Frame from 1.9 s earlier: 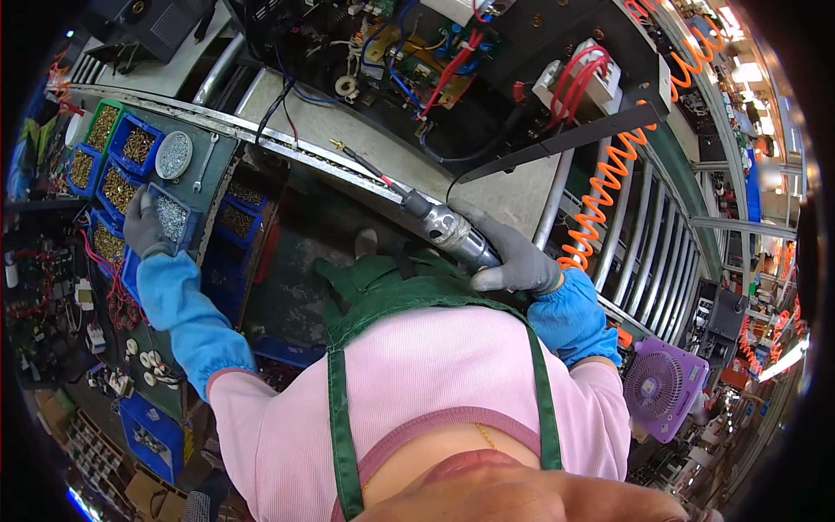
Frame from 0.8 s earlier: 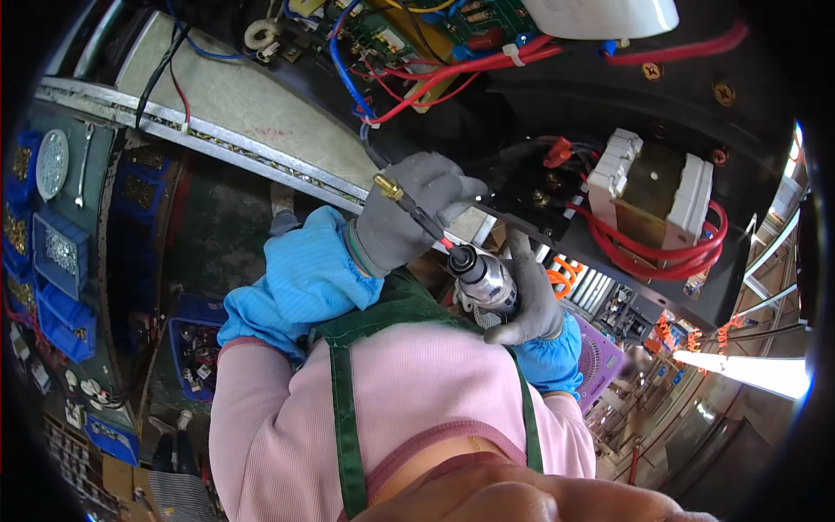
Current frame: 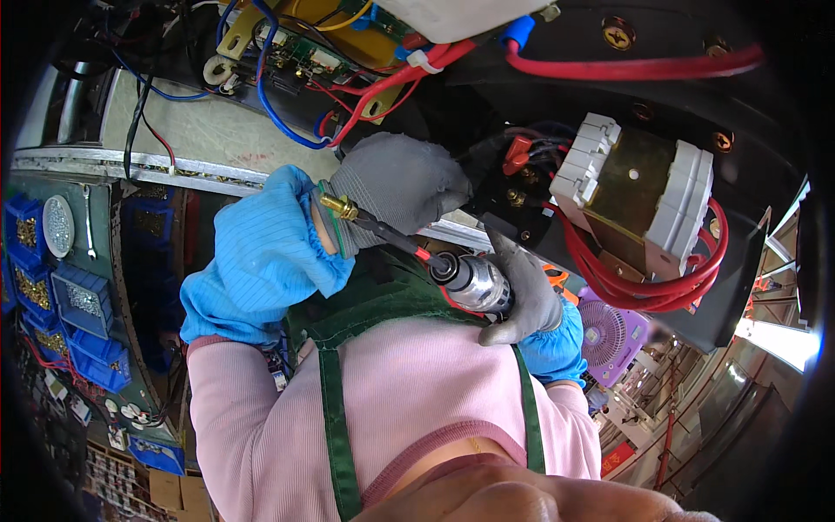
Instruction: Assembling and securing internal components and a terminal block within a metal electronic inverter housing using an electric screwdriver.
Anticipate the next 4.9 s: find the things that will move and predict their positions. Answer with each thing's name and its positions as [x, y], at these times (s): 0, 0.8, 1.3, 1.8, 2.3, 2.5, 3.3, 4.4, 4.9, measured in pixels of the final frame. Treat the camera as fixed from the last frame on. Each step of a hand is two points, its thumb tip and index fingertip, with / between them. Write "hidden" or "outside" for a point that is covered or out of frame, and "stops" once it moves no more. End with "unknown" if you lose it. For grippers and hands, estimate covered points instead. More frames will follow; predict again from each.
silver electric screwdriver: [478, 282] [478, 280] [476, 279] [474, 274] [476, 275] [484, 283] [520, 258] [530, 270] [532, 269]
black metal inverter housing: [437, 85] [437, 85] [437, 85] [437, 85] [422, 81] [433, 87] [366, 44] [401, 57] [393, 59]
left hand: [449, 203]/[456, 191] [437, 209]/[455, 190] [439, 228]/[466, 195] [458, 222]/[466, 198] [465, 216]/[468, 198] [466, 209]/[460, 192] [425, 174]/[408, 158] [432, 190]/[424, 163] [426, 183]/[421, 161]
right hand: [488, 361]/[478, 227] [496, 353]/[455, 224] [491, 351]/[462, 228] [485, 342]/[471, 230] [506, 346]/[464, 230] [494, 341]/[481, 236] [519, 294]/[520, 227] [532, 301]/[528, 239] [531, 303]/[528, 236]

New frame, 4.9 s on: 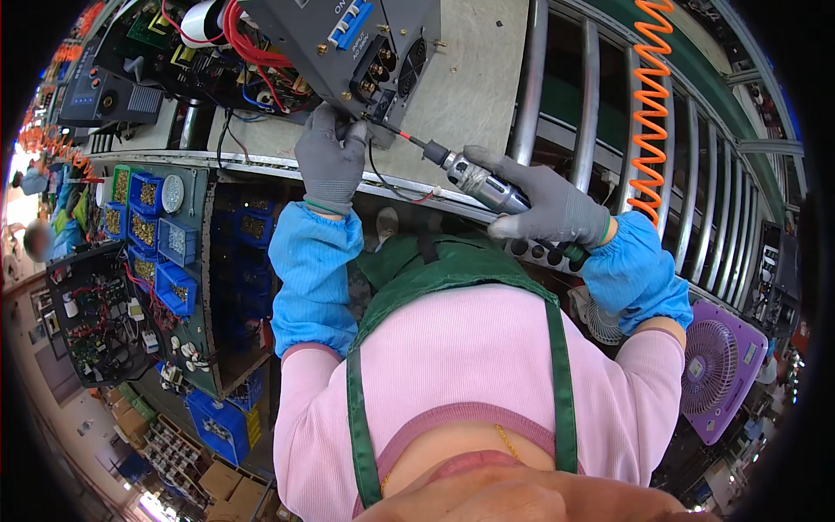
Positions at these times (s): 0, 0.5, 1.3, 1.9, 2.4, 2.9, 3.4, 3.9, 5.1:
silver electric screwdriver: [488, 187] [557, 278] hidden hidden hidden hidden hidden hidden [622, 290]
black metal inverter housing: [280, 56] [281, 45] [295, 56] [295, 56] [295, 56] [295, 56] [295, 56] [277, 36] [314, 0]
black wire harness: [223, 137] [223, 137] [255, 124] [313, 115] [354, 122] [371, 114] [364, 119] stops
left hand: [359, 125]/[346, 109] [346, 139]/[344, 109] [254, 141]/[245, 145] [229, 103]/[234, 101] [287, 104]/[284, 106] [300, 125]/[294, 127] [219, 106]/[201, 104] [233, 84]/[217, 82] [323, 111]/[304, 95]
right hand: [500, 232]/[472, 150] [568, 296]/[560, 264] [524, 251]/[539, 253] [314, 141]/[321, 124] [362, 104]/[366, 116] [376, 106]/[399, 107] [377, 108]/[416, 101] [423, 66]/[488, 36] [414, 34]/[412, 5]

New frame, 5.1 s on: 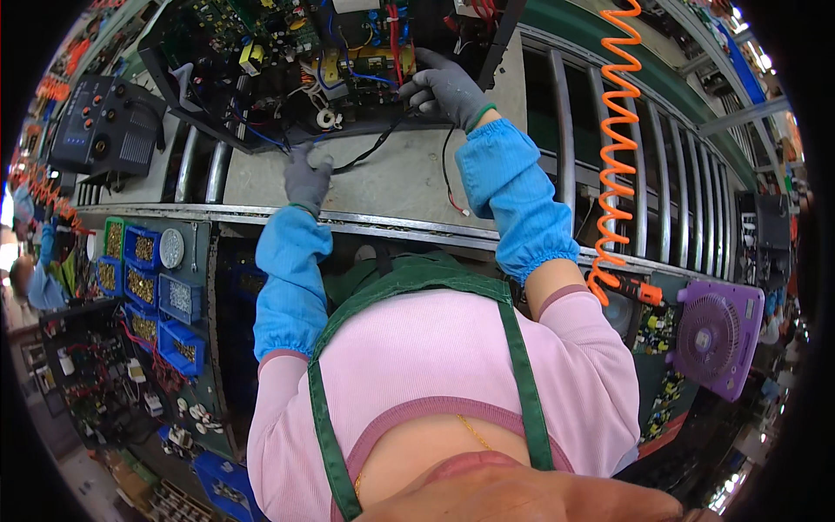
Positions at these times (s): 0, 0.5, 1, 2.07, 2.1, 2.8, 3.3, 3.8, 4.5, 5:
left hand: [327, 161]/[307, 145] [334, 182]/[328, 173] [329, 61]/[334, 39] [341, 79]/[348, 57] [341, 79]/[348, 58] [360, 133]/[355, 120] [380, 133]/[362, 111] unknown
right hand: [419, 82]/[412, 55] [416, 88]/[404, 67] [420, 90]/[411, 68] [425, 96]/[418, 70] [425, 96]/[418, 69] [430, 97]/[421, 70] [429, 97]/[420, 70] [436, 82]/[432, 53] [426, 98]/[422, 70] [412, 132]/[411, 108]

